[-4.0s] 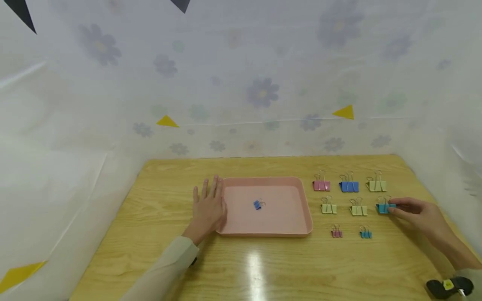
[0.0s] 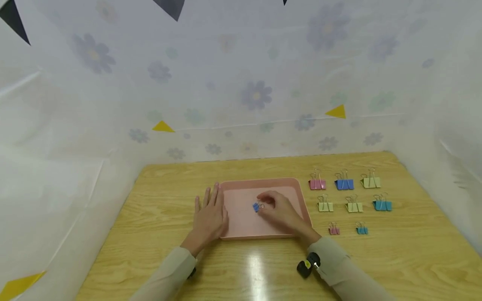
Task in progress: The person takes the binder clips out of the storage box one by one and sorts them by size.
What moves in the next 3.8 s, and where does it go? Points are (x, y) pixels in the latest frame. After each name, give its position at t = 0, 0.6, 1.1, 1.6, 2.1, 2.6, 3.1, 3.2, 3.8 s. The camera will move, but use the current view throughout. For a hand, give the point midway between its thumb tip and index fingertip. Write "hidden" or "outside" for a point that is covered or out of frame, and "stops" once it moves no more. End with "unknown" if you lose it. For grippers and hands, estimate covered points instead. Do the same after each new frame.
small blue binder clip: (256, 207) (257, 208) (258, 202) (266, 199) (275, 200) (281, 206) (295, 212) (299, 212) (326, 216)
right hand: (260, 204) (257, 209) (259, 205) (267, 199) (278, 201) (285, 207) (299, 211) (303, 212) (332, 216)

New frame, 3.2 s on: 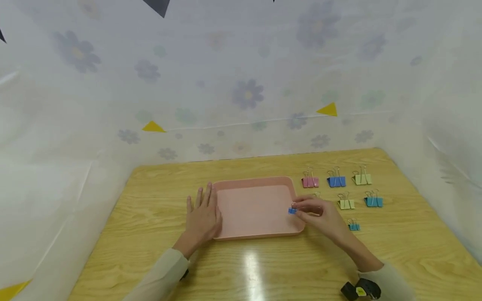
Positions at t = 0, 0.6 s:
small blue binder clip: (292, 211) (318, 214)
right hand: (296, 210) (325, 214)

